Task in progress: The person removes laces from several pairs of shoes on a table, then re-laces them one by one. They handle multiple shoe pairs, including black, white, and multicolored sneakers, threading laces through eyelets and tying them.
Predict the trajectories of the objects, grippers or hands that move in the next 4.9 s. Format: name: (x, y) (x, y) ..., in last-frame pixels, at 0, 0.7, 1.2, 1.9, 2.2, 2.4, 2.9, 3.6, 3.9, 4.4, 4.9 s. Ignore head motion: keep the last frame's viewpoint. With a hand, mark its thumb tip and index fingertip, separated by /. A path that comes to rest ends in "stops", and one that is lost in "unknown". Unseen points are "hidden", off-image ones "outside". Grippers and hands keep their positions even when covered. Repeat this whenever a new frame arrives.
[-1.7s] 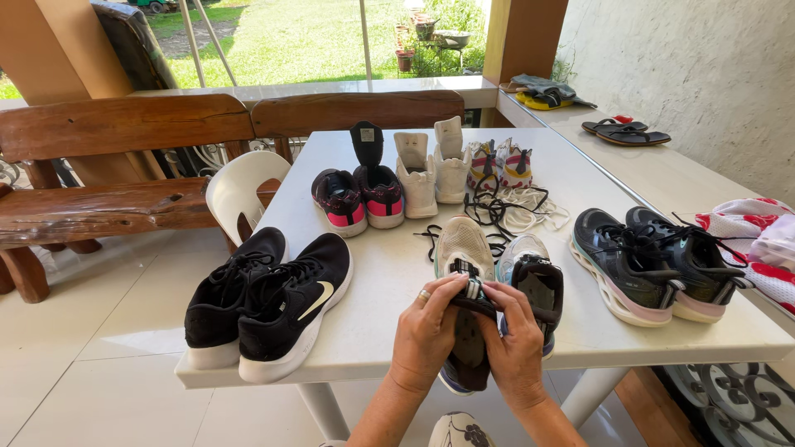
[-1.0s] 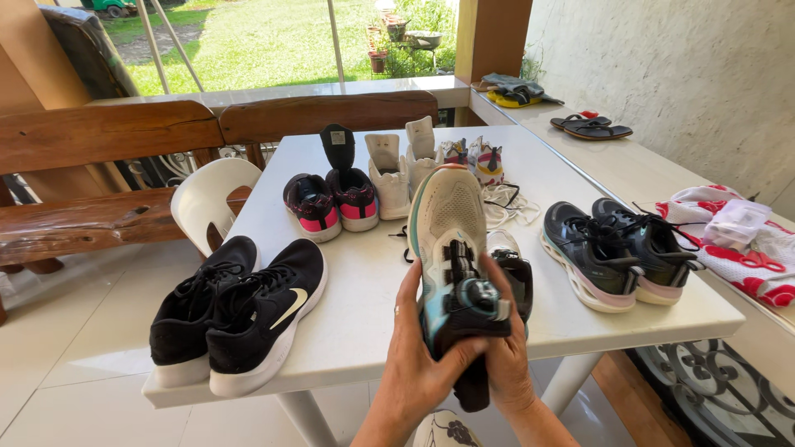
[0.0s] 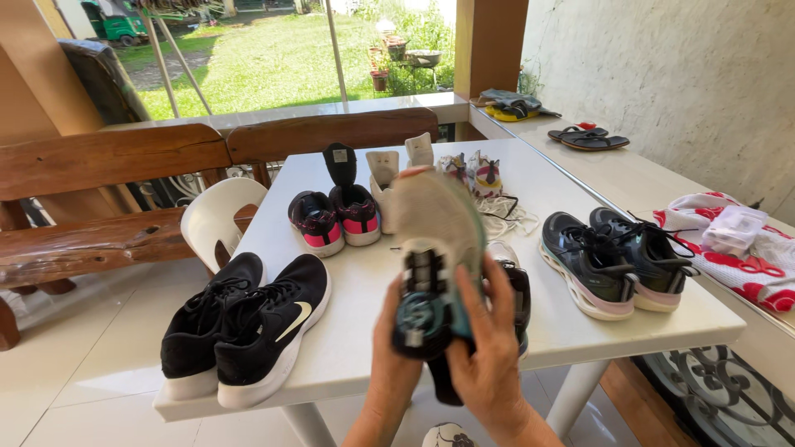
white and teal sneaker: (439, 273) (415, 301) (437, 274) (470, 277) (475, 274) (436, 285) (413, 307) (410, 278) (410, 278) (410, 278) (420, 310)
white and teal sneaker: (512, 283) (512, 283) (512, 283) (512, 283) (512, 283) (512, 283) (512, 283) (480, 254) (477, 269) (483, 302) (489, 298)
left hand: (430, 316)/(409, 273) (375, 315)/(389, 309) (396, 296)/(380, 252) (410, 354)/(419, 289) (407, 305)/(411, 286) (414, 332)/(388, 273) (391, 283)/(391, 260) (477, 288)/(484, 268) (467, 270)/(464, 258) (486, 255)/(477, 244) (421, 279)/(414, 256)
right hand: (465, 332)/(463, 265) (482, 174)/(476, 173) (474, 259)/(450, 253) (526, 275)/(491, 262) (534, 278)/(502, 262) (482, 271)/(449, 280) (527, 271)/(544, 247) (505, 282)/(510, 254) (504, 292)/(502, 266) (501, 272)/(505, 255) (498, 273)/(508, 264)

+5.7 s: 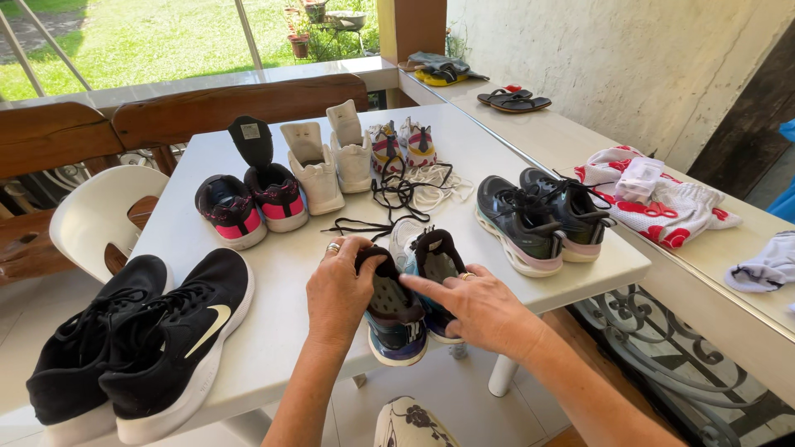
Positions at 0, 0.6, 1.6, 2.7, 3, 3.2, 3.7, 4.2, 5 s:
white and teal sneaker: (391, 304) (395, 275) (464, 163) (456, 159) stops
white and teal sneaker: (431, 271) (456, 254) (497, 152) (491, 155) stops
black Nike sneaker: (89, 345) (89, 345) (89, 345) (89, 345) (131, 305) (136, 308) (254, 325) (268, 330) (278, 315)
black Nike sneaker: (180, 341) (180, 341) (180, 341) (180, 341) (203, 325) (206, 327) (329, 330) (347, 317) (360, 318)
black shoelace: (106, 310) (106, 310) (106, 310) (106, 310) (122, 299) (128, 297) (255, 301) (272, 326) (279, 306)
left hand: (379, 254)/(369, 249) (342, 231)/(337, 223) unknown
right hand: (450, 335)/(407, 278) (449, 316)/(433, 291) (494, 189)/(491, 173) (338, 276)/(333, 262) (304, 330)/(302, 319) (309, 337)/(307, 325) (355, 326)/(361, 301) (347, 337)/(357, 308) (307, 300)/(312, 293)

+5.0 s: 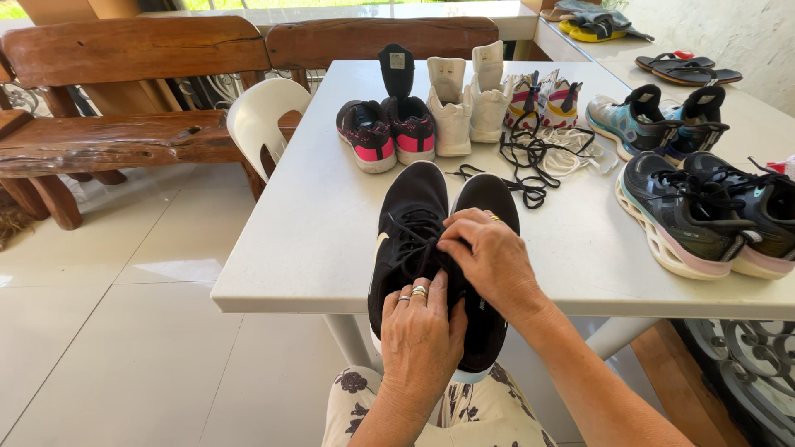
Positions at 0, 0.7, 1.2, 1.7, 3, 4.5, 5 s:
black Nike sneaker: (405, 248) (421, 245) (414, 243) (420, 255) (420, 268) (424, 270) (436, 271)
black Nike sneaker: (482, 271) (475, 284) (472, 290) (476, 288) (485, 292) (487, 294) (508, 239)
black shoelace: (416, 240) (432, 242) (428, 241) (438, 237) (446, 226) (443, 236) (452, 227)
left hand: (458, 300)/(438, 272) (420, 257)/(420, 247) (425, 258)/(425, 251) (423, 244)/(425, 232) (443, 230)/(444, 221) (440, 214)/(433, 218) (445, 214)/(444, 212)
right hand: (444, 241)/(449, 235) (454, 236)/(458, 240) (444, 239)/(440, 237) (446, 235)/(442, 230) (456, 230)/(460, 225) (483, 297)/(480, 250) (501, 224)/(499, 226)

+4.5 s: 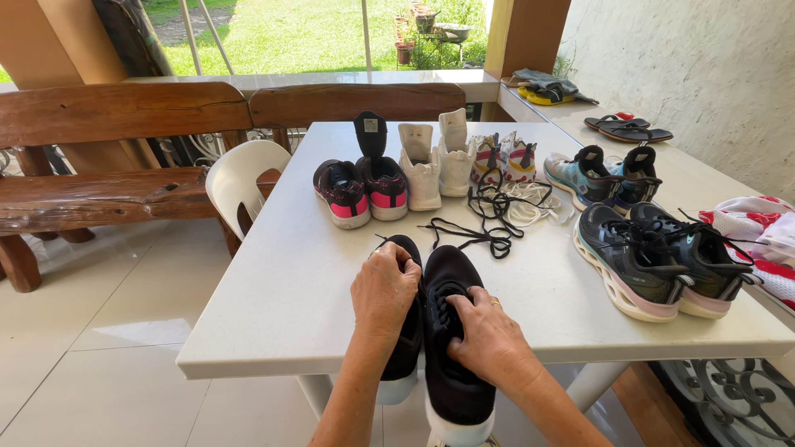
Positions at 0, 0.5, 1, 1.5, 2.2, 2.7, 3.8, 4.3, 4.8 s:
black Nike sneaker: (397, 317) (410, 317) (407, 314) (407, 316) (408, 314) (419, 313) stops
black Nike sneaker: (456, 338) (473, 288) stops
black shoelace: (415, 283) (425, 274) (418, 267) (418, 270) (417, 271) (411, 263) (431, 271) (433, 274) (426, 264)
left hand: (412, 262)/(407, 265) (418, 261)/(418, 260) (414, 263)/(417, 261) (416, 267)/(414, 264) (405, 263)/(406, 262) (326, 210)/(321, 203) (422, 275)/(425, 269) stops
right hand: (457, 342)/(452, 295) (472, 270)/(470, 271) (432, 261)/(433, 257) (424, 268)/(434, 268) (435, 264)/(441, 269) (455, 272)/(456, 275) (468, 241)/(466, 239) (449, 260)/(452, 257) (426, 251)/(430, 254)

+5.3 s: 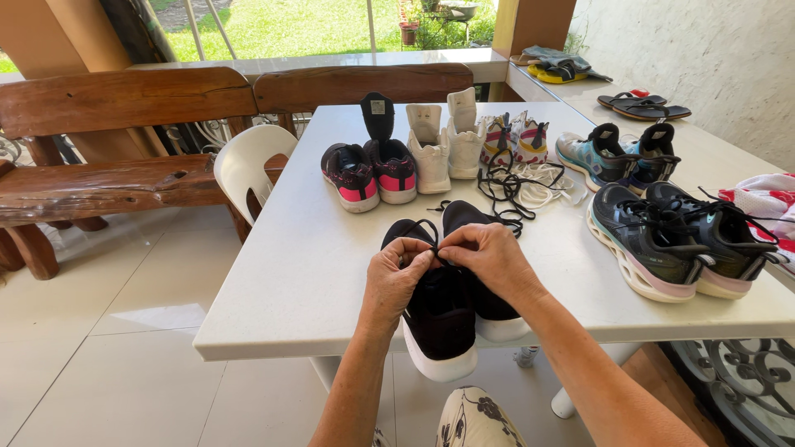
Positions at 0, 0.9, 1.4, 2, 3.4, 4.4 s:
left hand: (430, 254)/(431, 250) (432, 254)/(433, 254) (433, 253)/(434, 255) (442, 253)/(440, 246) (418, 255)/(407, 248) (291, 222)/(303, 235)
right hand: (443, 255)/(443, 249) (452, 255)/(450, 252) (447, 257)/(443, 251) (457, 252)/(452, 249) (474, 232)/(477, 220) (561, 190)/(546, 187)

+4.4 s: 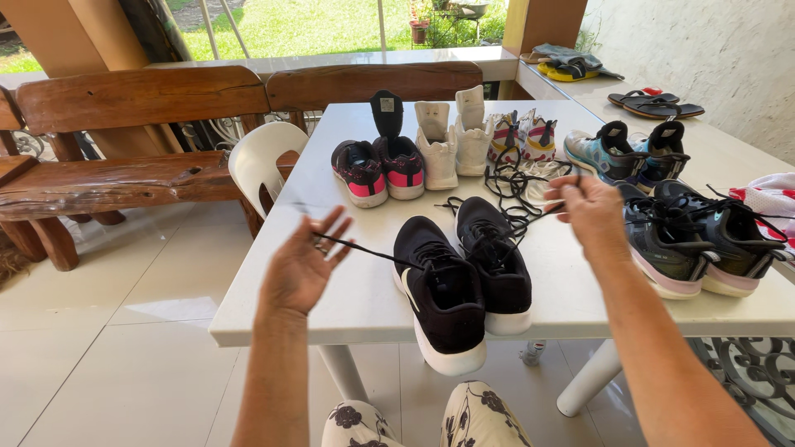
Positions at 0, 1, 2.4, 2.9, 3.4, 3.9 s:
black Nike sneaker: (437, 291) (440, 295) (413, 254) (401, 265) (418, 273) (433, 275)
black shoelace: (435, 257) (432, 259) (410, 261) (407, 264) (408, 260) (420, 263)
left hand: (302, 218)/(313, 230) (336, 282)/(331, 238) (378, 292)/(366, 249) (365, 297)/(359, 256) (390, 285)/(385, 255) (403, 281)/(401, 252)
right hand: (567, 189)/(552, 186) (455, 274)/(450, 264) (470, 281)/(462, 261) (556, 259)/(536, 229) (430, 280)/(434, 267) (435, 273)/(435, 271)

